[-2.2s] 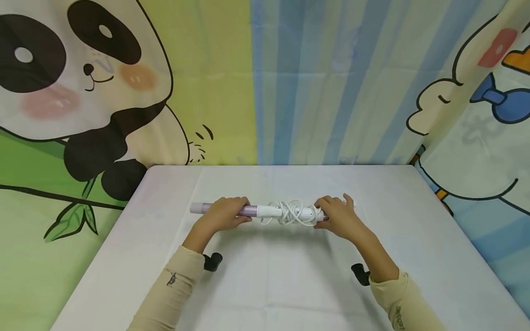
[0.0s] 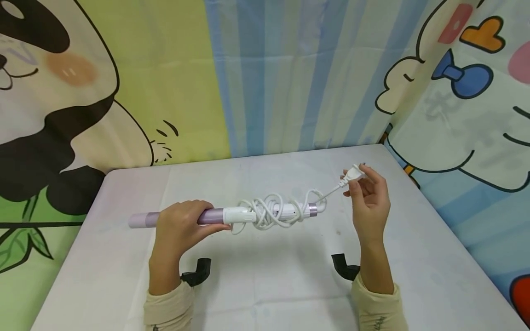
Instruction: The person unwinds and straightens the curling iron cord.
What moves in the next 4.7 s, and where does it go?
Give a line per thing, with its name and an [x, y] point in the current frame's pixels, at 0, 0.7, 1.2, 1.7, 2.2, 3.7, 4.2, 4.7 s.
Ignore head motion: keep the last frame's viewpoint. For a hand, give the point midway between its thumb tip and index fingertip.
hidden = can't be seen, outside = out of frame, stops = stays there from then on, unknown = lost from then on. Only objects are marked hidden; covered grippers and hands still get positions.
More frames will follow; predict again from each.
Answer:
white and purple curling iron with cord: [235, 214] [232, 211] [231, 209] [233, 211] [232, 211] [225, 199] [219, 197] [225, 198]
left hand: [215, 221] [213, 217] [210, 216] [212, 217] [212, 216] [203, 211] [200, 208] [205, 210]
right hand: [353, 174] [315, 190] [311, 194] [315, 191] [316, 189] [298, 190] [296, 192] [287, 209]

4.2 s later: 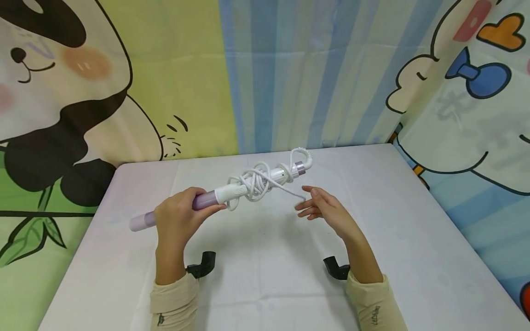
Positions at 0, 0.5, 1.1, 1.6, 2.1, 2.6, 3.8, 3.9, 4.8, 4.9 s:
white and purple curling iron with cord: [229, 192] [234, 194] [236, 199] [242, 209] [244, 213] [232, 195] [234, 195] stops
left hand: [209, 203] [214, 205] [217, 208] [223, 214] [224, 216] [212, 205] [216, 204] stops
right hand: [304, 189] [295, 206] [318, 202] [335, 187] [324, 195] [299, 205] [279, 225] [281, 226] [332, 191] [335, 189]

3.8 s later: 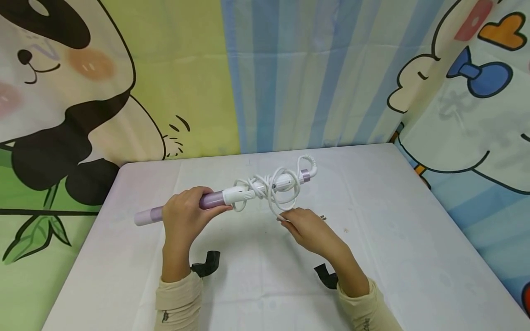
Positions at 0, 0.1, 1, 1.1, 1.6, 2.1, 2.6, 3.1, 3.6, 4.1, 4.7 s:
right hand: [279, 224] [281, 225] [332, 191] [335, 188] [356, 182] [359, 179] [298, 197] [277, 219] [290, 213] [318, 198] [332, 193]

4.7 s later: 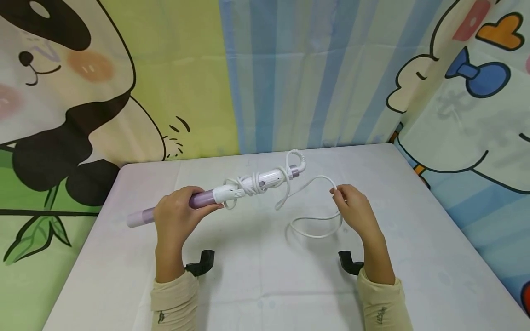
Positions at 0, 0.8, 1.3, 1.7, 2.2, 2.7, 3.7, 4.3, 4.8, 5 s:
white and purple curling iron with cord: [225, 192] [231, 193] [233, 194] [234, 198] [236, 204] [233, 202] [230, 192] [237, 203] [241, 208] [236, 203]
left hand: [208, 202] [213, 201] [215, 202] [215, 205] [217, 210] [213, 208] [212, 200] [218, 208] [221, 212] [216, 207]
right hand: [332, 193] [298, 198] [280, 214] [304, 198] [325, 188] [323, 188] [295, 209] [318, 199] [335, 187] [329, 191]

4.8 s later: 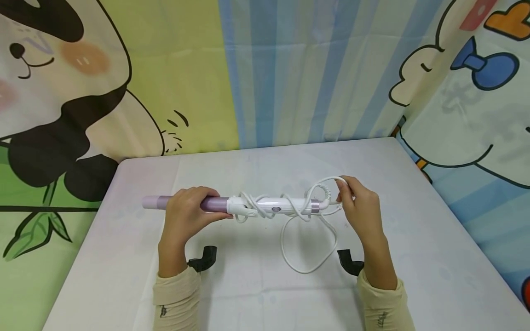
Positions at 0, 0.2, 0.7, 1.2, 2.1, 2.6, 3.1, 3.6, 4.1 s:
white and purple curling iron with cord: [240, 205] [236, 199] [219, 184] [233, 187] [235, 195] [234, 198] [223, 183] [226, 185] [244, 190]
left hand: [220, 209] [216, 204] [200, 192] [214, 192] [216, 200] [214, 202] [203, 192] [208, 192] [227, 195]
right hand: [336, 184] [330, 187] [306, 216] [296, 197] [320, 187] [334, 182] [307, 201] [292, 215] [257, 229]

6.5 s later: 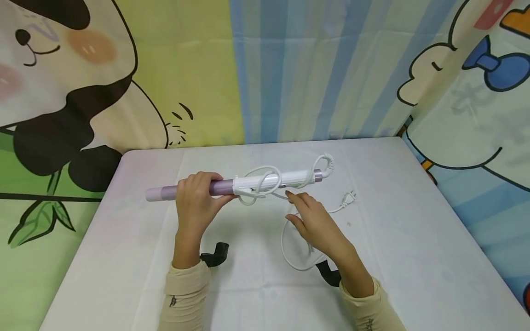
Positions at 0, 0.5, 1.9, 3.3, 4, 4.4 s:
white and purple curling iron with cord: [244, 186] [241, 189] [240, 179] [247, 191] [245, 198] [242, 188]
right hand: [285, 207] [291, 210] [289, 199] [302, 201] [340, 183] [297, 205]

